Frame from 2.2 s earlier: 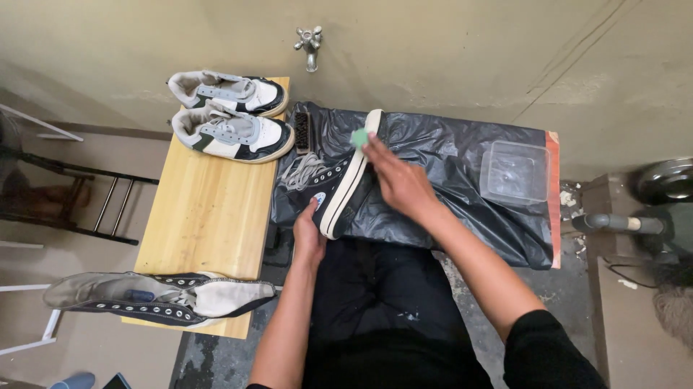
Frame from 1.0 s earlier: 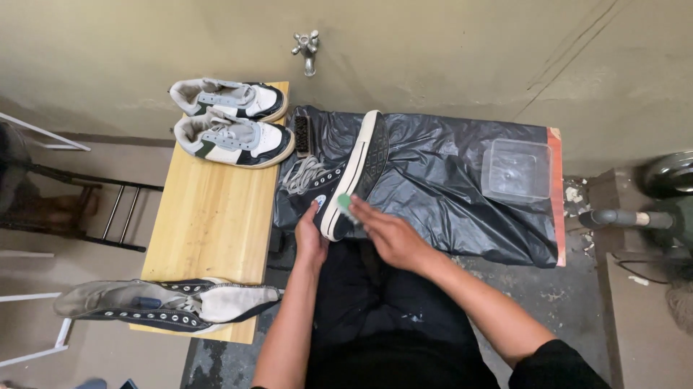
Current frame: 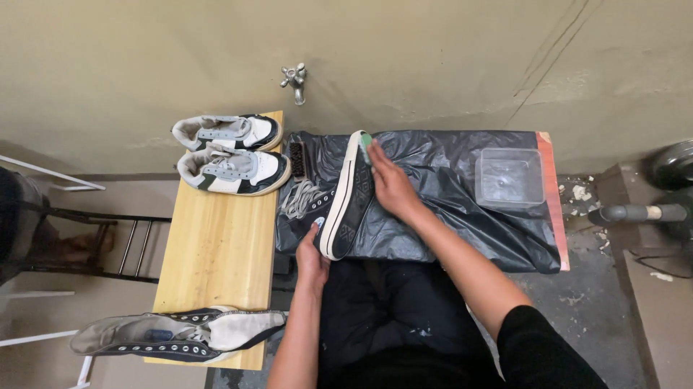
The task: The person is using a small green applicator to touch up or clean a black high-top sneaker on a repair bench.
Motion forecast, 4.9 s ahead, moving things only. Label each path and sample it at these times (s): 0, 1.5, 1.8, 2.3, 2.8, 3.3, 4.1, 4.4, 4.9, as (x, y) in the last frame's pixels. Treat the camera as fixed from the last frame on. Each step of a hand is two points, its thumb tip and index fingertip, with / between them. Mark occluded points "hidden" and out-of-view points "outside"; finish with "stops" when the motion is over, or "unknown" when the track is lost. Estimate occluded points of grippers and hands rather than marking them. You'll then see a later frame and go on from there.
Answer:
black high-top sneaker: (342, 199) (342, 199) (347, 199) (346, 201) (344, 200) (344, 199) (342, 201) (343, 202) (378, 204)
small green brush: (368, 148) (346, 180) (327, 252) (346, 220) (360, 175) (373, 162) (361, 151) (349, 217) (395, 215)
left hand: (317, 218)/(322, 221) (317, 217)/(320, 222) (320, 222)/(322, 223) (318, 217)/(322, 225) (318, 218)/(322, 224) (317, 218)/(320, 224) (319, 219)/(321, 223) (319, 220)/(322, 221) (355, 238)/(354, 239)
right hand: (375, 170)/(366, 146) (368, 205)/(343, 185) (352, 274)/(325, 260) (367, 247)/(343, 226) (381, 199)/(355, 179) (388, 189)/(370, 166) (383, 178)/(358, 156) (370, 243)/(346, 223) (401, 245)/(391, 219)

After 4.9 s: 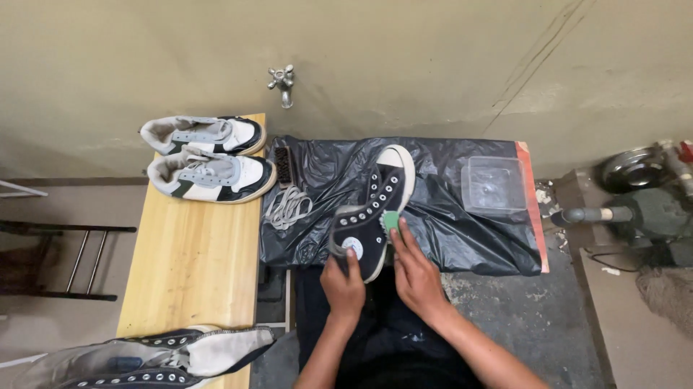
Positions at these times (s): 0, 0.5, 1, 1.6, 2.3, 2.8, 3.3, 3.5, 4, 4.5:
black high-top sneaker: (371, 214) (386, 211) (384, 212) (386, 218) stops
small green brush: (392, 226) (409, 205) (404, 192) (421, 184) (421, 166) (407, 211) (423, 195) (429, 203) (413, 195) (420, 183)
left hand: (349, 250)/(346, 250) (370, 261)/(362, 238) (379, 258)/(362, 238) (363, 254)/(361, 247) (361, 254)/(361, 254) (363, 254)/(360, 249) (358, 255)/(356, 245) (359, 254)/(358, 246) (358, 252)/(361, 257) (357, 252)/(360, 259)
right hand: (398, 256)/(389, 230) (425, 239)/(407, 208) (413, 221)/(400, 196) (430, 212)/(418, 189) (431, 195)/(417, 171) (418, 237)/(402, 216) (430, 230)/(416, 198) (436, 232)/(423, 206) (420, 230)/(408, 200) (427, 210)/(415, 185)

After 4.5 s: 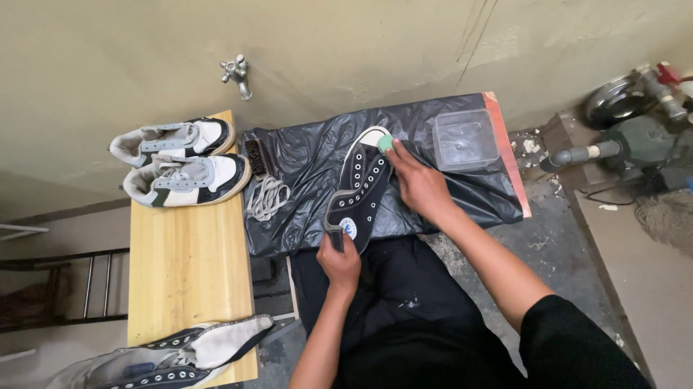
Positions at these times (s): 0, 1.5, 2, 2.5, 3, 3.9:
small green brush: (389, 148) (386, 181) (394, 178) (371, 242) (377, 194) (367, 221)
left hand: (338, 227)/(342, 233) (340, 227)/(345, 238) (353, 232)/(345, 233) (348, 227)/(343, 237) (337, 217)/(348, 226) (334, 223)/(340, 224)
right hand: (400, 174)/(384, 151) (396, 208)/(381, 186) (406, 205)/(390, 181) (388, 265)/(366, 245) (389, 225)/(373, 199) (386, 249)/(364, 229)

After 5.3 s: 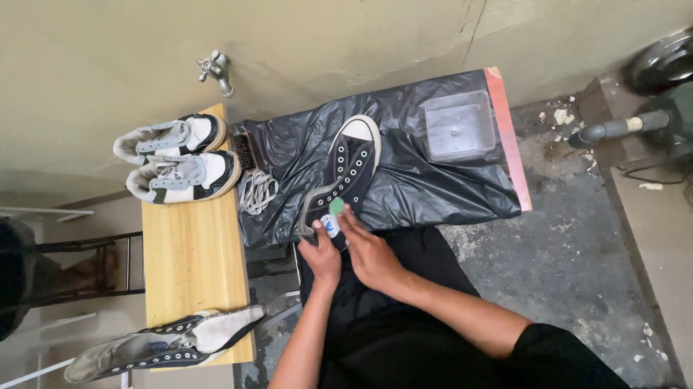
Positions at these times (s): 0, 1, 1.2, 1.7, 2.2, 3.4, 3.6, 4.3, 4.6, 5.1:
small green brush: (340, 211) (345, 190) (332, 212) (363, 161) (363, 180) (359, 192) (349, 230) (348, 236) (362, 150) (337, 152)
left hand: (312, 217)/(321, 218) (311, 219)/(314, 214) (313, 219)/(314, 215) (312, 220)/(316, 219) (312, 220)/(315, 217) (313, 220)/(316, 218) (312, 219)/(316, 218) (316, 220)/(316, 214) (336, 233)/(314, 213) (358, 234)/(356, 229)
right hand: (349, 240)/(333, 214) (362, 216)/(340, 199) (355, 231)/(332, 221) (379, 187)/(357, 164) (383, 202)/(360, 186) (376, 222)/(354, 197) (370, 257)/(344, 235) (369, 259)/(343, 246) (378, 175)/(361, 149) (359, 156)/(339, 159)

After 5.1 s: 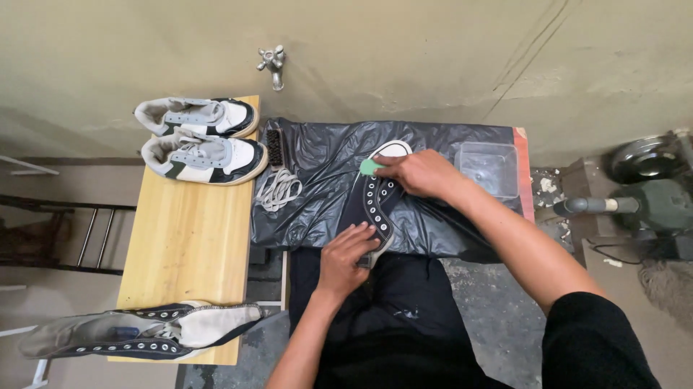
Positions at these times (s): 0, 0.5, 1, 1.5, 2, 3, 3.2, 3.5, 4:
black high-top sneaker: (375, 201) (374, 198) (373, 199) (377, 196) (374, 194) (375, 196) (370, 200) (358, 199) (368, 200)
small green brush: (374, 168) (362, 202) (390, 125) (416, 179) (399, 164) (397, 216) (414, 173) (397, 164) (393, 194)
left hand: (380, 249)/(380, 244) (370, 250)/(381, 245) (367, 251)/(377, 239) (376, 242)/(372, 229) (375, 239)/(369, 229) (364, 232)/(363, 228) (341, 231)/(339, 230) (322, 219)/(322, 219) (344, 228)/(343, 230)
right hand: (394, 176)/(373, 174) (387, 209)/(364, 211) (408, 146)/(391, 134) (435, 206)/(417, 187) (414, 190)/(398, 173) (397, 248)/(392, 218) (415, 199)/(414, 169) (396, 198)/(392, 168) (395, 225)/(390, 198)

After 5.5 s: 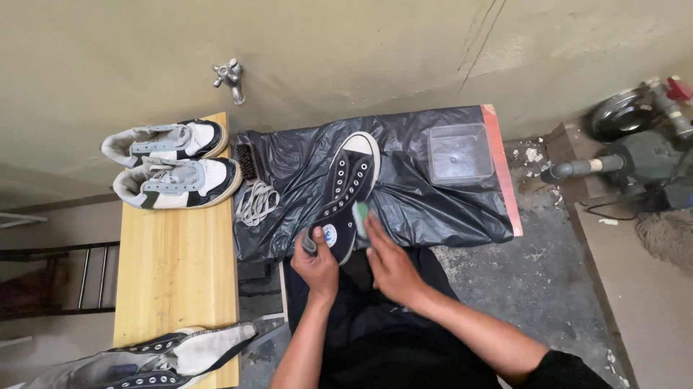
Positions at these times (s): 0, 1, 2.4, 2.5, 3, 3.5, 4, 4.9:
black high-top sneaker: (346, 197) (340, 181) (344, 179) (345, 180) (340, 181) (343, 178) (341, 185) (341, 185)
small green brush: (362, 219) (369, 150) (371, 236) (382, 187) (331, 153) (356, 95) (385, 201) (393, 205)
left hand: (316, 230)/(314, 230) (332, 221)/(326, 202) (337, 224)/(329, 205) (344, 224)/(333, 208) (337, 238)/(348, 215) (339, 237)/(342, 213) (275, 223)/(267, 211) (253, 210)/(240, 204)
right hand: (370, 252)/(364, 218) (370, 172)/(373, 141) (380, 264)/(370, 229) (393, 218)/(380, 187) (349, 161)/(335, 164) (360, 123)/(361, 71) (394, 222)/(393, 187) (372, 136)/(371, 117)

